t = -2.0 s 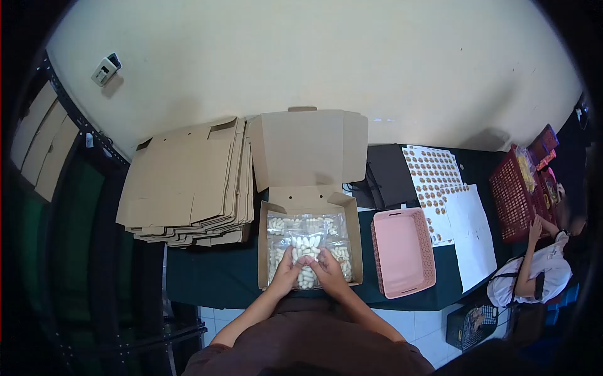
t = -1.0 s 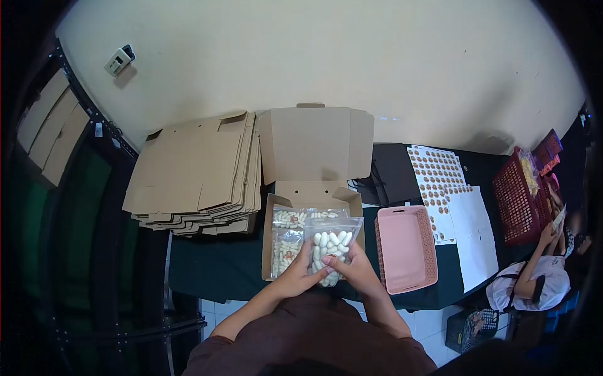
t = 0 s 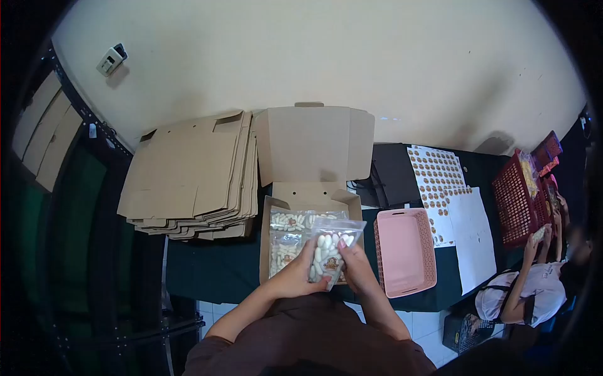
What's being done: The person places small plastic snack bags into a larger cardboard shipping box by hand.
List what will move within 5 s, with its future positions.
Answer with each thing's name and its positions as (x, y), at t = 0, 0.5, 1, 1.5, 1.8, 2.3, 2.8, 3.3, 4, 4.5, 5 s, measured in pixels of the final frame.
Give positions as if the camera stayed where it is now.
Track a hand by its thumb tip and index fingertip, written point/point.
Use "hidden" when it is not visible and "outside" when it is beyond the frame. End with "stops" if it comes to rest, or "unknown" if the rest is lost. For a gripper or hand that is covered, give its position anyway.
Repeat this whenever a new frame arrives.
clear zip bag of white snacks: (332, 252) (327, 271) (325, 250) (320, 266) (319, 265) (330, 248) (313, 250) (299, 255) (307, 259) (315, 258) (316, 260)
clear zip bag of white snacks: (323, 278) (323, 278) (323, 278) (323, 278) (323, 278) (323, 278) (323, 278) (323, 278) (342, 250) (342, 258) (342, 258)
left hand: (328, 277)/(322, 236) (318, 252)/(316, 245) (308, 256)/(301, 230) (317, 261)/(319, 254) (311, 259)/(316, 255) (325, 273)/(324, 248) (301, 258)/(300, 249) (282, 252)/(293, 249) (293, 272)/(287, 251) (296, 273)/(271, 248) (298, 274)/(275, 247)
right hand: (338, 245)/(334, 236) (335, 254)/(333, 253) (347, 249)/(339, 239) (324, 256)/(325, 251) (334, 256)/(328, 257) (352, 245)/(344, 243) (311, 257)/(309, 247) (326, 248)/(313, 251) (347, 246)/(340, 246) (320, 259)/(331, 248) (315, 264)/(334, 248)

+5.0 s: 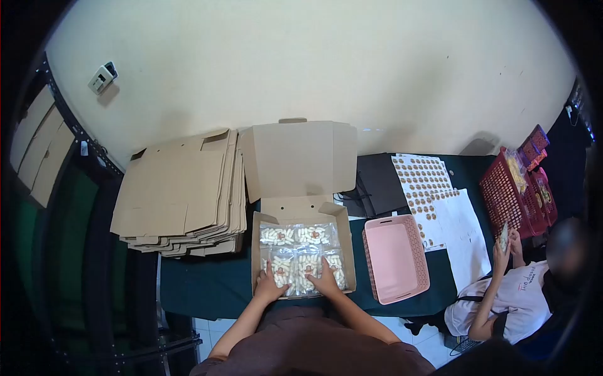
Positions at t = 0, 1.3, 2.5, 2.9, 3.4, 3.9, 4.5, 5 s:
left hand: (290, 287)/(266, 261) (292, 293)/(293, 271) (300, 289)/(305, 275) (290, 289)/(292, 273) (279, 307)/(281, 285) (273, 317)/(280, 294) (276, 294)/(272, 270) (289, 285)/(277, 263)
right hand: (306, 276)/(324, 259) (303, 282)/(315, 261) (322, 278)/(324, 277) (318, 280)/(320, 276) (299, 290)/(304, 283) (294, 305)/(295, 299) (326, 277)/(329, 272) (326, 273)/(330, 268)

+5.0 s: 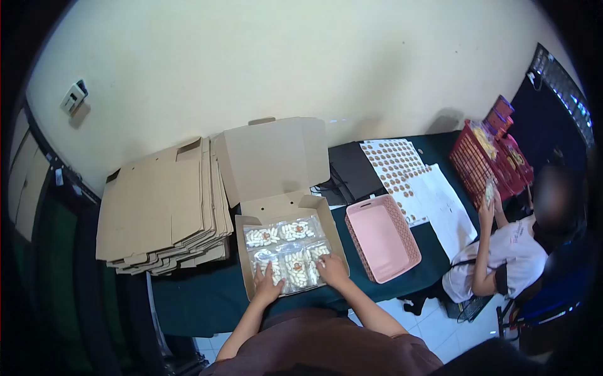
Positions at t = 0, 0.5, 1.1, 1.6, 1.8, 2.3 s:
clear zip bag of white snacks: (319, 255) (319, 255) (309, 245) (308, 248) (306, 247) (300, 239)
left hand: (284, 282)/(268, 262) (285, 286)/(257, 260) (285, 283)/(259, 259) (277, 274)/(256, 266) (279, 273)/(261, 260) (293, 255)/(285, 245)
right hand: (318, 263)/(321, 258) (296, 270)/(307, 274) (309, 256)/(312, 257) (310, 255)/(313, 258) (309, 255)/(313, 258) (306, 253)/(306, 253)

